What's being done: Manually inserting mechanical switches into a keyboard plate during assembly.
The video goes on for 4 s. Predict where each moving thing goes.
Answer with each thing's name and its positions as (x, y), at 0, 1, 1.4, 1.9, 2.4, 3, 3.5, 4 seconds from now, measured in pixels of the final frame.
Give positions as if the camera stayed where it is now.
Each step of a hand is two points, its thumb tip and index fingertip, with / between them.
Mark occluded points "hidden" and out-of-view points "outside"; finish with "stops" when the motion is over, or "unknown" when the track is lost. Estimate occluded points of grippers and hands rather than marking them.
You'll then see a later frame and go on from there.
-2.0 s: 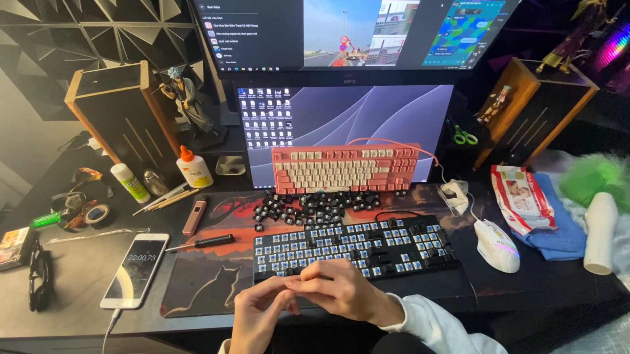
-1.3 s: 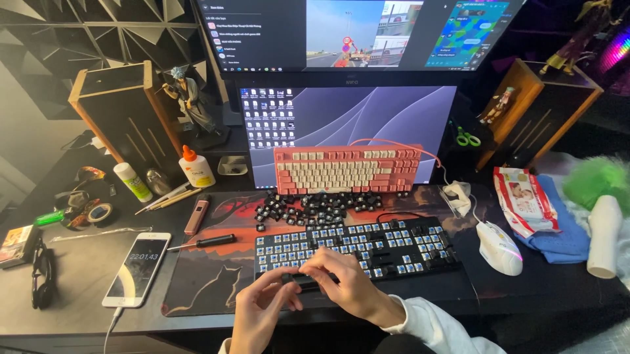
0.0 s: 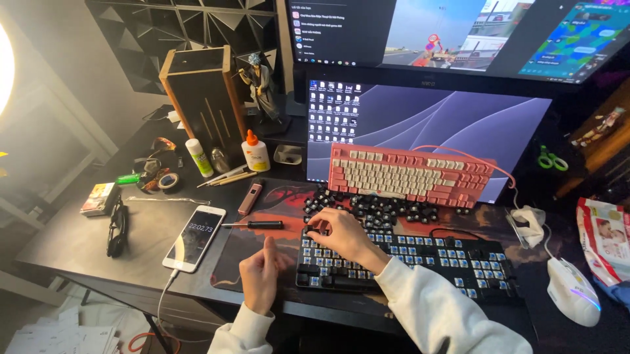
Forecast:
black keycap: hidden (320, 208) (306, 222) (323, 223) (330, 232) (339, 237) (348, 238) (345, 261)
left hand: (270, 239)/(281, 272) (282, 247)/(289, 250) (287, 250)/(275, 278) (286, 249)/(279, 280) (288, 249)/(283, 280) (289, 250)/(283, 281) (296, 254)/(294, 278) (317, 269)/(322, 258)
right hand: (308, 234)/(309, 226) (318, 204)/(317, 204) (308, 229)/(300, 219) (318, 233)/(321, 221) (324, 246)/(325, 230) (342, 244)/(334, 237) (347, 247)/(340, 229) (344, 267)/(343, 258)

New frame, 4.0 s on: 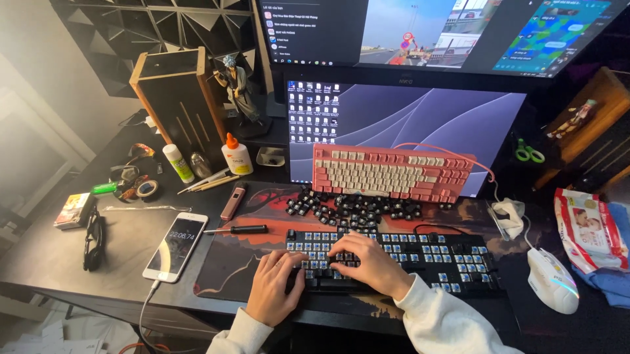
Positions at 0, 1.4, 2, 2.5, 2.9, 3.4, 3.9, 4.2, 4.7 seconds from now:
black keycap: hidden hidden (320, 212) (322, 235) (333, 242) (395, 232) (382, 252) (379, 254) (377, 255)
right hand: (330, 267)/(329, 258) (330, 224)/(354, 238) (327, 214)/(316, 207) (327, 240)/(314, 230) (329, 251)/(325, 241) (393, 239)/(387, 224) (380, 263)/(377, 238) (378, 261)/(375, 249) (379, 262)/(374, 250)

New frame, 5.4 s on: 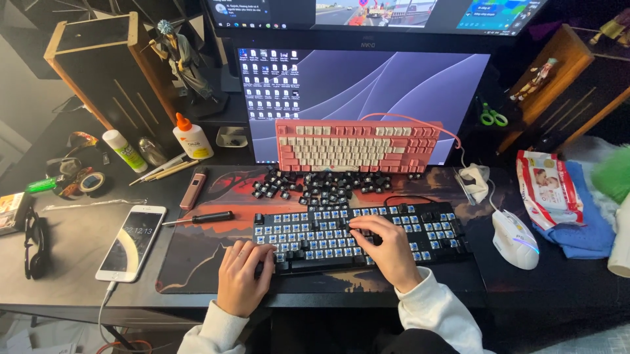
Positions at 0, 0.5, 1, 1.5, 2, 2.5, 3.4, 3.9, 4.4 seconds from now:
black keycap: hidden hidden hidden hidden hidden hidden (326, 181) (333, 183) (339, 184)
right hand: (352, 235)/(348, 224) (354, 229)/(354, 215) (366, 220)/(369, 209) (359, 215)/(358, 208) (347, 185)/(340, 169) (353, 184)/(349, 173) (325, 186)/(323, 184) (338, 183)/(324, 165) (338, 192)/(323, 180)

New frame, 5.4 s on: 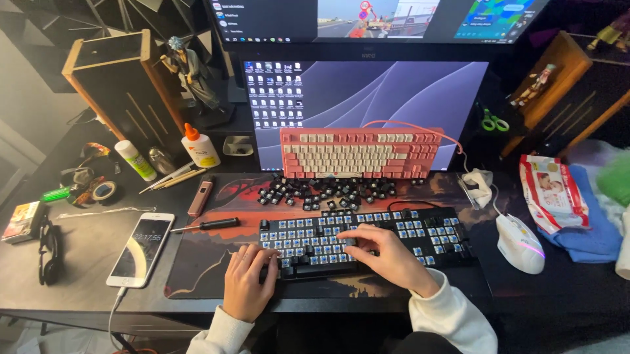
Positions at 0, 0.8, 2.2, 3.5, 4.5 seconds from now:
black keycap: (345, 243) (377, 260) (376, 265) stops
right hand: (346, 250)/(335, 237) (377, 267)/(374, 255) (374, 271)/(378, 266) stops

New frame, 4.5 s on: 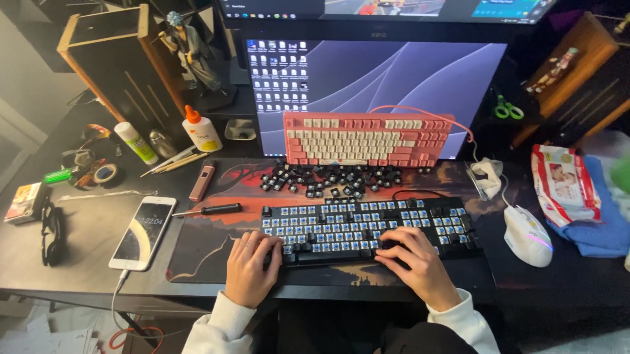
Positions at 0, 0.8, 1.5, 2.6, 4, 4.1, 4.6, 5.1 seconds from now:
black keycap: hidden hidden hidden (395, 170) (427, 229) (433, 234) (415, 249) (413, 250)
left hand: (279, 243)/(279, 242) (278, 244)/(279, 242) (279, 245)/(279, 241) (303, 266)/(286, 248) stops
right hand: (378, 258)/(382, 254) (377, 260)/(382, 258) (374, 264)/(383, 261) (393, 173)/(394, 168) (427, 237)/(424, 225) (433, 239)/(432, 227) (416, 254)/(412, 249) (412, 257)/(410, 249)

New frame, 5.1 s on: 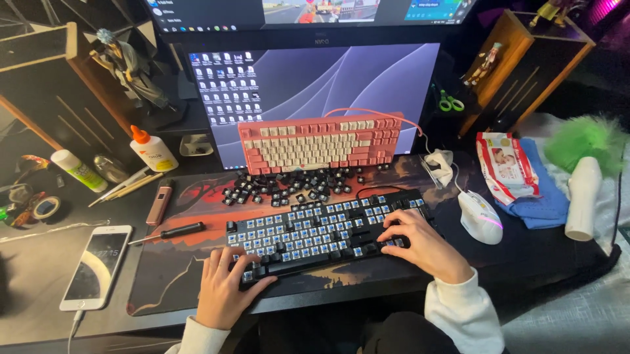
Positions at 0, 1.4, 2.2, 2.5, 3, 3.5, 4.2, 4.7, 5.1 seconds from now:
black keycap: hidden (361, 216) (405, 217) (400, 218) (396, 211) (404, 209) (392, 221) stops
left hand: (274, 277)/(255, 260) (254, 277)/(239, 256) stops
right hand: (381, 252)/(379, 244) (364, 220)/(348, 200) (407, 226)/(404, 216) (402, 225)/(398, 217) (398, 216)/(398, 206) (408, 217)/(403, 205) (393, 228)/(389, 221) (391, 229)/(390, 226) (390, 220)/(393, 226)

